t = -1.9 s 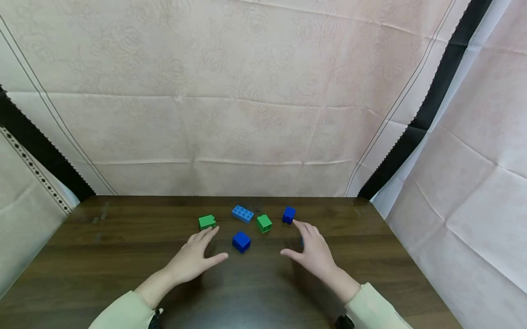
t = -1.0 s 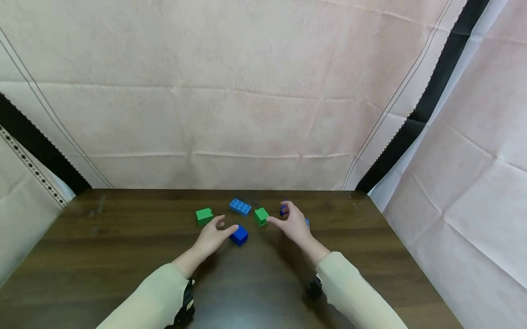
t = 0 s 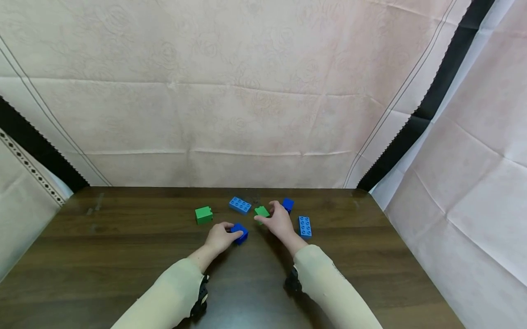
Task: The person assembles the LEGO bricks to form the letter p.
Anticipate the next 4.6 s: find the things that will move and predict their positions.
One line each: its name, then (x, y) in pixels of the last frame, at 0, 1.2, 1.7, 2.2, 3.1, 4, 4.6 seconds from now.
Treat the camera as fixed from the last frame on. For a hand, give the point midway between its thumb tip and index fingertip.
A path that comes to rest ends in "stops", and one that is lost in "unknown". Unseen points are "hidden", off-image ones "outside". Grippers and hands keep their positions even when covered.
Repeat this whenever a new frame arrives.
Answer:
dark blue square brick: (239, 233) (241, 235) (242, 238) (240, 243) (240, 248) (239, 251) (239, 253)
green square brick: (261, 213) (261, 213) (261, 215) (262, 216) (270, 224) (273, 232) (274, 236)
left hand: (235, 229) (243, 234) (244, 238) (241, 246) (241, 253) stops
right hand: (261, 210) (259, 215) (260, 214) (262, 216) (270, 225) (273, 233) (272, 237)

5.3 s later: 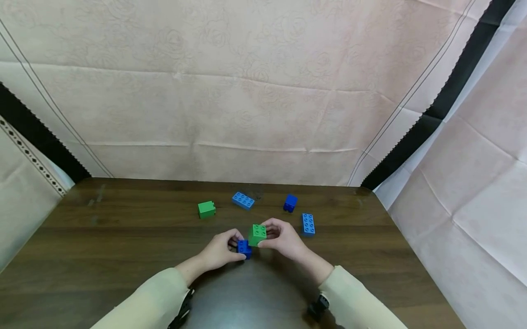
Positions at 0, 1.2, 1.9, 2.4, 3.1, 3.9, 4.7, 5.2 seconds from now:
green square brick: (258, 235) (248, 240) stops
right hand: (256, 236) (245, 242) (243, 241) (243, 242) (243, 243) (243, 244) (246, 245) (253, 213)

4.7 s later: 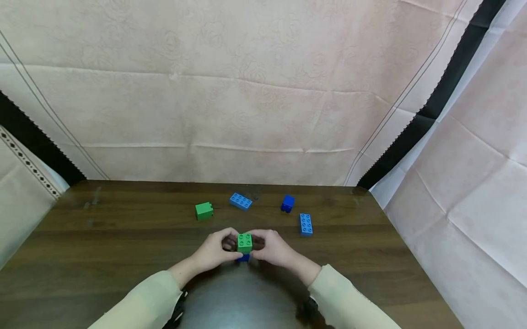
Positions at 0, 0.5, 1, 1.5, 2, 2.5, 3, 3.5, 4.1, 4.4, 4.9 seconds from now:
light blue long brick: (240, 201) (240, 201) (240, 201) (242, 201) (245, 201) (252, 202) (258, 209) (262, 215) (262, 224) (263, 226) (258, 229)
right hand: (244, 245) (250, 214) (244, 201) (243, 205) (247, 203) (252, 204) (258, 210) (262, 214) (257, 222) (257, 225) (252, 229)

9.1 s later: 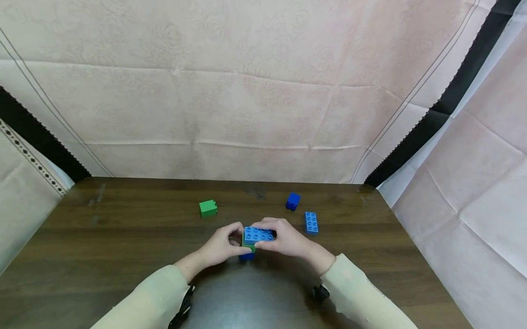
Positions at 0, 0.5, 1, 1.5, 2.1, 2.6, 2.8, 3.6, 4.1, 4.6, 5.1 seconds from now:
green square brick: (250, 248) (250, 248) (250, 248) (251, 249) (249, 246) (250, 248) (250, 248) (250, 249) (247, 250) (244, 251) (237, 251)
light blue long brick: (259, 236) (258, 236) (256, 236) (257, 237) (258, 235) (257, 236) (257, 236) (256, 236) (254, 236) (251, 238) (245, 238)
left hand: (247, 243) (247, 243) (247, 244) (247, 244) (247, 244) (245, 244) (246, 243) (245, 244) (243, 247) (240, 250) (234, 250)

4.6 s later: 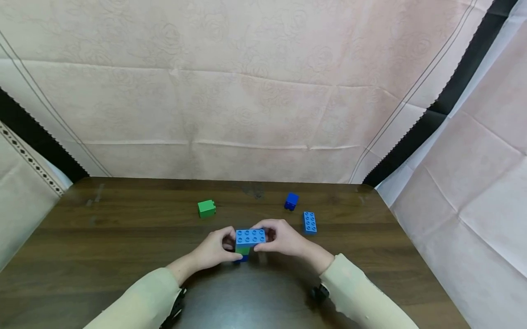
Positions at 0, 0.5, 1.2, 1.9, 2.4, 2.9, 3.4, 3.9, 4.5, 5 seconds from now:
dark blue square brick: (244, 259) (237, 259) (234, 259) (229, 258) (230, 259) (230, 259) (232, 257) (234, 254) (240, 249) (240, 249)
green square brick: (243, 250) (236, 251) (232, 251) (228, 251) (228, 252) (228, 252) (230, 250) (233, 245) (239, 241) (238, 241)
light blue long brick: (250, 238) (243, 238) (239, 238) (235, 239) (236, 239) (236, 239) (237, 237) (241, 233) (247, 229) (246, 229)
green square brick: (207, 208) (207, 208) (207, 208) (207, 208) (207, 207) (210, 207) (218, 204) (235, 196) (256, 189) (266, 189)
left hand: (239, 249) (233, 250) (228, 250) (225, 250) (225, 251) (225, 251) (228, 248) (230, 245) (236, 239) (235, 240)
right hand: (250, 240) (254, 229) (228, 202) (212, 205) (207, 206) (210, 206) (218, 203) (235, 196) (253, 186) (262, 186)

